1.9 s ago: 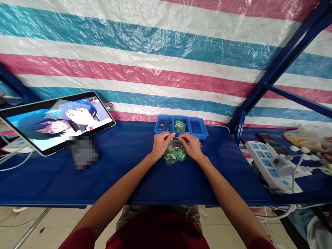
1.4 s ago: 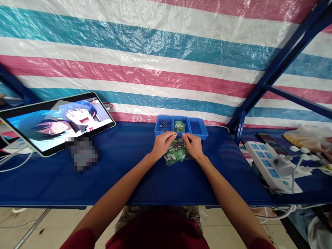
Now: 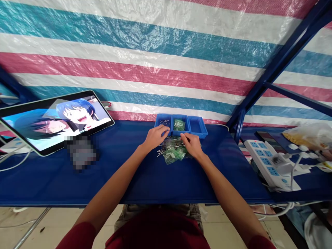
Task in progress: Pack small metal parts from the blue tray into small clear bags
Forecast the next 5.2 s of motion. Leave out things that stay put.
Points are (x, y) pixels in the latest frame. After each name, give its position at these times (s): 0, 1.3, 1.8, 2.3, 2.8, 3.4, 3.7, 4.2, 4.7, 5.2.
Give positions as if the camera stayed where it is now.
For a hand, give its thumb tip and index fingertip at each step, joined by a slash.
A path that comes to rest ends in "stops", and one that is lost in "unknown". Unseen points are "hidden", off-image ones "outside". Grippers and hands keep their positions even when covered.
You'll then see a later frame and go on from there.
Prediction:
left hand: (169, 131)/(170, 131) (177, 138)/(176, 140) (176, 135)/(176, 136) (174, 133)/(173, 139) (174, 134)/(177, 133) (176, 136)/(175, 132) (177, 135)/(176, 135) (176, 135)/(177, 133) (174, 134)/(177, 134) (173, 134)/(175, 134)
right hand: (181, 135)/(182, 143) (180, 136)/(179, 137) (181, 135)/(180, 137) (180, 136)/(178, 138) (181, 134)/(182, 143) (179, 138)/(178, 140) (181, 135)/(180, 141) (183, 133)/(182, 139) (180, 137)/(178, 137) (178, 137)/(178, 138)

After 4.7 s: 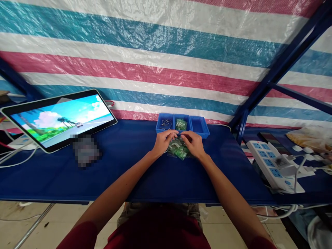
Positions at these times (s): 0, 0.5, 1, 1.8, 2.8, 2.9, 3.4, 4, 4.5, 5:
small clear green-tinted bag of metal parts: hidden hidden hidden hidden hidden hidden hidden (178, 139) (180, 132) (179, 137)
left hand: (176, 133)/(179, 134) (175, 133)/(177, 133) (178, 134)/(178, 136) (176, 132)/(179, 133) (177, 133)/(177, 136) (173, 126)/(172, 131) (172, 143)/(170, 139) (175, 137)/(176, 138) (177, 135)/(175, 128) (177, 134)/(177, 135)
right hand: (182, 136)/(180, 136) (180, 137)/(179, 137) (184, 134)/(182, 140) (182, 134)/(182, 141) (184, 134)/(186, 143) (185, 133)/(186, 143) (184, 133)/(186, 142) (181, 135)/(181, 131) (188, 134)/(182, 127) (183, 135)/(181, 135)

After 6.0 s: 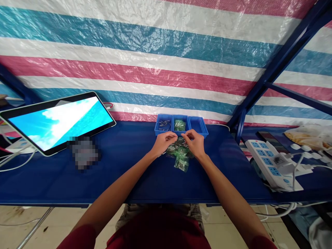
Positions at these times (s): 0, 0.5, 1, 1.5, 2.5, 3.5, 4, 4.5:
small clear green-tinted bag of metal parts: (182, 163) (181, 165) (182, 163) (179, 146) (177, 137) (177, 143) hidden hidden
left hand: (178, 139)/(177, 138) (173, 135)/(173, 137) (174, 135)/(174, 136) (177, 143)/(176, 144) (176, 135)/(174, 129) (170, 143)/(169, 143) (172, 142)/(172, 144) (176, 137)/(176, 136)
right hand: (183, 134)/(185, 138) (180, 163)/(182, 156) (182, 157)/(184, 157) (181, 139)/(184, 142) (183, 138)/(178, 131) (185, 134)/(183, 135) (181, 137)/(179, 137) (181, 136)/(180, 141)

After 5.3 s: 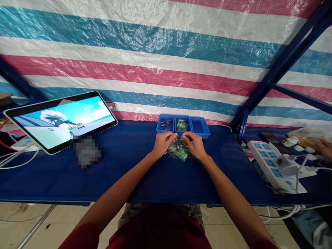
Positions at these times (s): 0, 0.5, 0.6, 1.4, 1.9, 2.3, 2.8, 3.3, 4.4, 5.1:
left hand: (177, 135)/(176, 140) (177, 133)/(178, 133) (177, 135)/(179, 135) (178, 137)/(177, 141) (170, 126)/(168, 126) (174, 144)/(174, 144) (175, 140)/(176, 142) (177, 136)/(176, 139) (174, 133)/(173, 135) (179, 138)/(180, 139)

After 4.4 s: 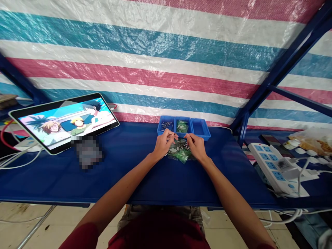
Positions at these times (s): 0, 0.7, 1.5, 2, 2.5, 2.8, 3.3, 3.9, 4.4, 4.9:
left hand: (175, 134)/(174, 137) (180, 140)/(180, 140) (180, 139)/(179, 140) (171, 124)/(168, 125) (180, 151)/(180, 144) (180, 152)/(180, 148) (180, 151)/(179, 150) (179, 140)/(180, 139) (179, 138)/(179, 141) (180, 138)/(180, 138)

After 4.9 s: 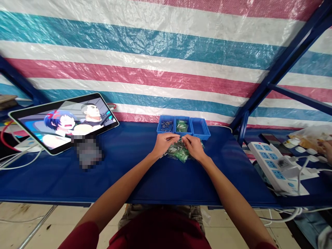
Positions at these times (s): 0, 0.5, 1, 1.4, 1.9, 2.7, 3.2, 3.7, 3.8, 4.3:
left hand: (179, 137)/(179, 137) (179, 137)/(179, 139) (178, 138)/(181, 138) (178, 136)/(180, 135) (179, 137)/(174, 145) (162, 159)/(161, 146) (163, 155)/(164, 156) (162, 155)/(168, 153) (162, 153)/(168, 152) (170, 138)/(175, 140)

